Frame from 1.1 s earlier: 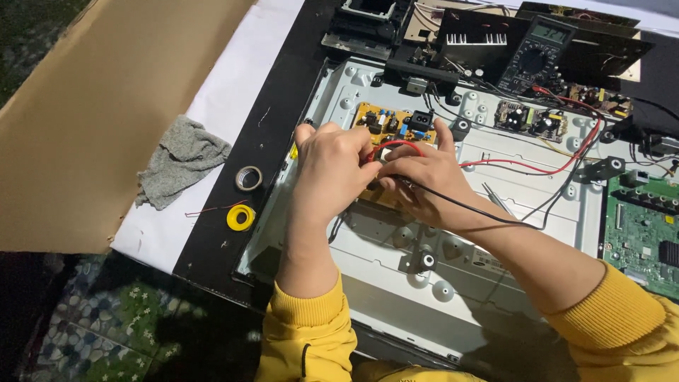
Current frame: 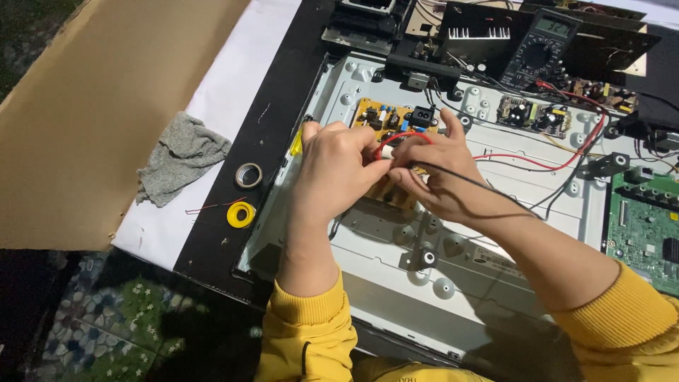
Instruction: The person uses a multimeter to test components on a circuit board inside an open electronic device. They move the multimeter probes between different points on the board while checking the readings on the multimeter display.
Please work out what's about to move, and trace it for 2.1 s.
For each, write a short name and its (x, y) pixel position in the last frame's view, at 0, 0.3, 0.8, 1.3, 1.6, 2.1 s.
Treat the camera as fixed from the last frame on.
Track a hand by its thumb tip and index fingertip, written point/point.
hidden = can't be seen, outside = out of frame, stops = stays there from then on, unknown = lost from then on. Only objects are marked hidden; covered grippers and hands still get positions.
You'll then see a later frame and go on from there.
red multimeter probe with lead: (379, 152) (417, 130) (392, 140) (446, 140) (431, 144) (443, 150)
black multimeter probe with lead: (412, 166) (447, 169) (437, 157) (492, 159) (484, 157) (476, 151)
left hand: (384, 162)/(375, 162) (411, 159)/(402, 149) (403, 151)/(408, 130) (445, 147)/(454, 126) (429, 157)/(432, 135) (436, 177)/(448, 104)
right hand: (391, 174)/(397, 173) (407, 169)/(406, 146) (430, 168)/(425, 149) (474, 163)/(464, 151) (467, 162)/(458, 149) (475, 164)/(451, 166)

